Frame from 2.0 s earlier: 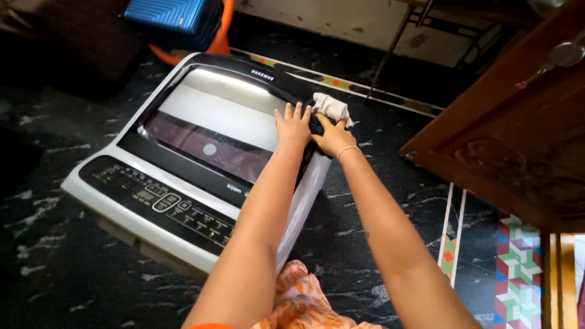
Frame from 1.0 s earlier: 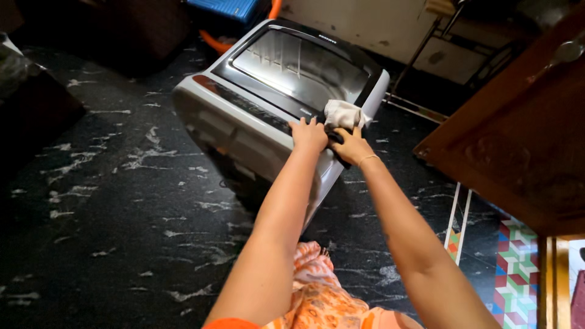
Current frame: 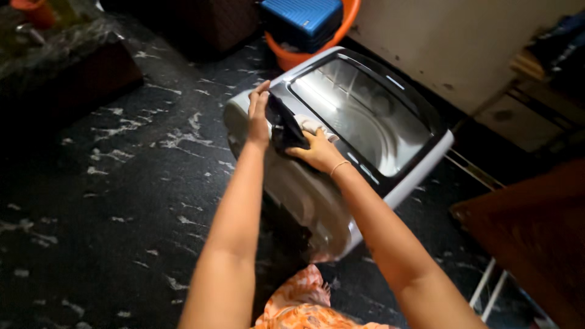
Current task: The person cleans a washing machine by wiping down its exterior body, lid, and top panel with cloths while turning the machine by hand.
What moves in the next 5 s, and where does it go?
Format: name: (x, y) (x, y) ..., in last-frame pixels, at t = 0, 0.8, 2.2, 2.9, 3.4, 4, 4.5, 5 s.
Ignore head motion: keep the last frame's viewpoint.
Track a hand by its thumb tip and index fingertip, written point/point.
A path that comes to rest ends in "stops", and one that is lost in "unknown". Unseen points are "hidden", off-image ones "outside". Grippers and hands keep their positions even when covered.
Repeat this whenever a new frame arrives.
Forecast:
black and white cloth bundle: (292, 128) (264, 83) (348, 156) (386, 178) (402, 161) (422, 137) (422, 132) (396, 156)
left hand: (263, 94)/(267, 83) (275, 95)/(264, 80) (340, 136)/(340, 123) (362, 173)/(375, 163) (379, 156)/(385, 146) (399, 133)/(404, 120) (398, 131)/(403, 118) (369, 157)/(374, 143)
right hand: (288, 155)/(298, 132) (263, 107)/(260, 87) (327, 177)/(341, 158) (365, 191)/(378, 179) (383, 177)/(395, 161) (405, 152)/(415, 136) (406, 149)/(413, 135) (379, 178)/(385, 159)

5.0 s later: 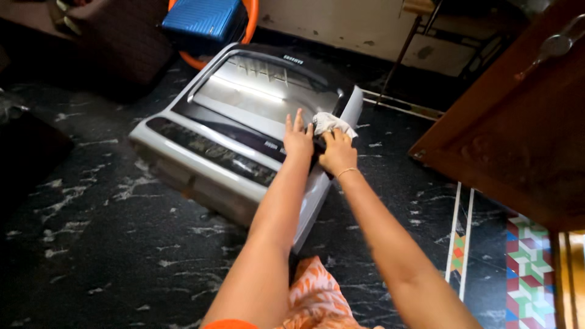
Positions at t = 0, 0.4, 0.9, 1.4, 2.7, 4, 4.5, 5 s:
black and white cloth bundle: (330, 130) (300, 168) (256, 174) (220, 147) (299, 172) (263, 135) (272, 134) (293, 106)
left hand: (310, 139)/(310, 124) (285, 160)/(292, 155) (226, 187)/(213, 161) (228, 205)/(201, 179) (250, 162)/(245, 158) (259, 140)/(231, 134) (274, 140)/(250, 127) (302, 113)/(285, 102)
right hand: (323, 156)/(322, 137) (293, 184)/(299, 169) (244, 209)/(255, 198) (222, 178)/(221, 168) (313, 179)/(306, 163) (257, 167)/(256, 147) (269, 165)/(267, 157) (290, 130)/(293, 120)

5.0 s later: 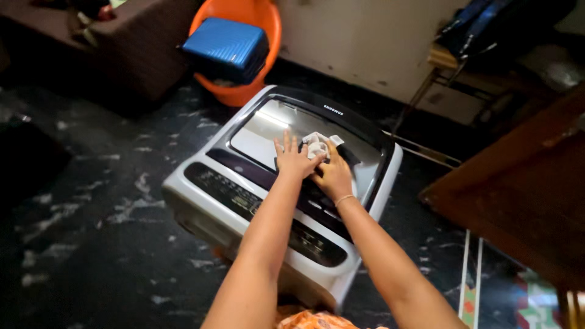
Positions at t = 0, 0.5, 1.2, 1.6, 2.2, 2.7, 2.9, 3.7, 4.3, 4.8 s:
black and white cloth bundle: (315, 150) (323, 141) (243, 117) (333, 109) (270, 96) (228, 106) (251, 90) (298, 126) (297, 169) (354, 169)
left hand: (325, 157)/(305, 142) (277, 156)/(281, 151) (247, 124)/(238, 112) (253, 127)/(244, 117) (256, 119)/(238, 102) (244, 117)/(227, 101) (246, 124)/(231, 111) (261, 123)/(251, 121) (298, 173)/(282, 155) (348, 174)/(336, 152)
right hand: (310, 174)/(314, 163) (318, 153)/(331, 133) (237, 140)/(240, 123) (322, 126)/(332, 112) (266, 119)/(270, 101) (229, 126)/(226, 114) (250, 109)/(255, 95) (290, 149)/(300, 132) (299, 202)/(296, 181) (346, 196)/(352, 182)

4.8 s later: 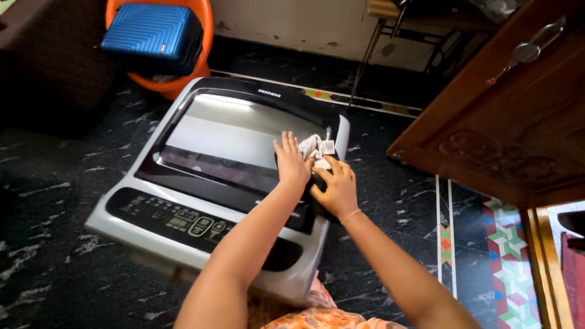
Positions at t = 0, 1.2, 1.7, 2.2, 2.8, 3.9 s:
black and white cloth bundle: (314, 156) (306, 149) (286, 202) (250, 245) (228, 233) (125, 184)
left hand: (312, 159)/(295, 139) (296, 150)/(282, 129) (280, 199)/(263, 182) (244, 229)/(231, 210) (218, 231)/(216, 211) (131, 188)/(135, 177)
right hand: (312, 186)/(315, 170) (306, 172)/(305, 154) (295, 222)/(289, 210) (255, 277)/(247, 254) (229, 262)/(224, 234) (115, 211)/(124, 186)

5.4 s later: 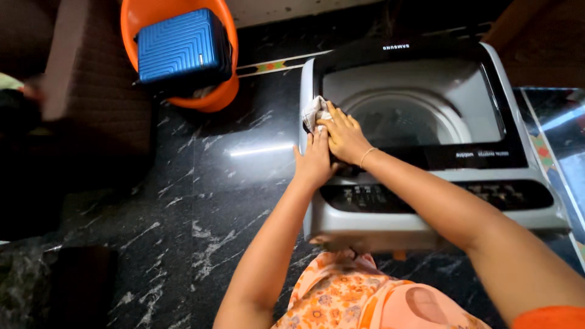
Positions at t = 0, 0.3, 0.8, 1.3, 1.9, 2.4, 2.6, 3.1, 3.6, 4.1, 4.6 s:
black and white cloth bundle: (317, 116) (320, 79) (368, 52) (410, 62) (358, 151) (360, 149) (351, 162) (438, 196) (407, 204) (502, 194) (445, 198)
left hand: (340, 165)/(322, 128) (340, 125)/(326, 91) (360, 98)/(337, 72) (355, 96)/(348, 84) (355, 134)/(354, 122) (354, 144)/(351, 126) (347, 154)/(347, 132) (385, 211)/(379, 197) (380, 206)/(382, 197) (363, 198)/(369, 194) (371, 188)/(364, 184)
right hand: (324, 133)/(320, 120) (328, 95)/(324, 85) (369, 65)/(370, 53) (396, 88)/(406, 71) (348, 194)/(356, 157) (346, 174)/(355, 152) (345, 192)/(346, 164) (436, 208)/(439, 202) (390, 211)/(403, 209) (483, 198)/(501, 193) (411, 205)/(420, 197)

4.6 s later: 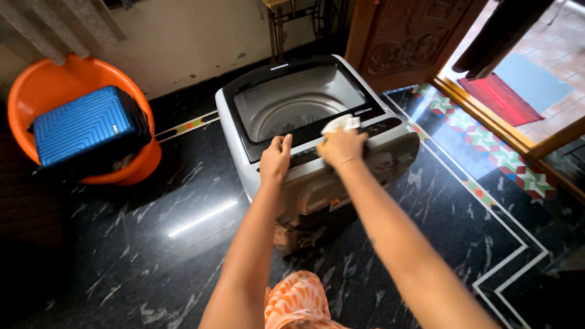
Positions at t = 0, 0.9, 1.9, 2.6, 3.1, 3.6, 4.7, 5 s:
black and white cloth bundle: (340, 131) (384, 117) (325, 136) (345, 121) (306, 130) (344, 110) (306, 83) (324, 98)
left hand: (289, 136)/(286, 142) (292, 135)/(295, 140) (286, 137)/(288, 139) (292, 138)/(281, 127) (299, 152)/(297, 132) (337, 126)/(351, 115) (316, 111)/(305, 90) (327, 124)/(323, 106)
right hand: (322, 144)/(327, 139) (370, 133)/(379, 124) (332, 132)/(337, 136) (308, 110)/(324, 120) (323, 98)/(327, 101) (350, 107)/(357, 109) (347, 113)/(357, 116) (347, 112)/(356, 117)

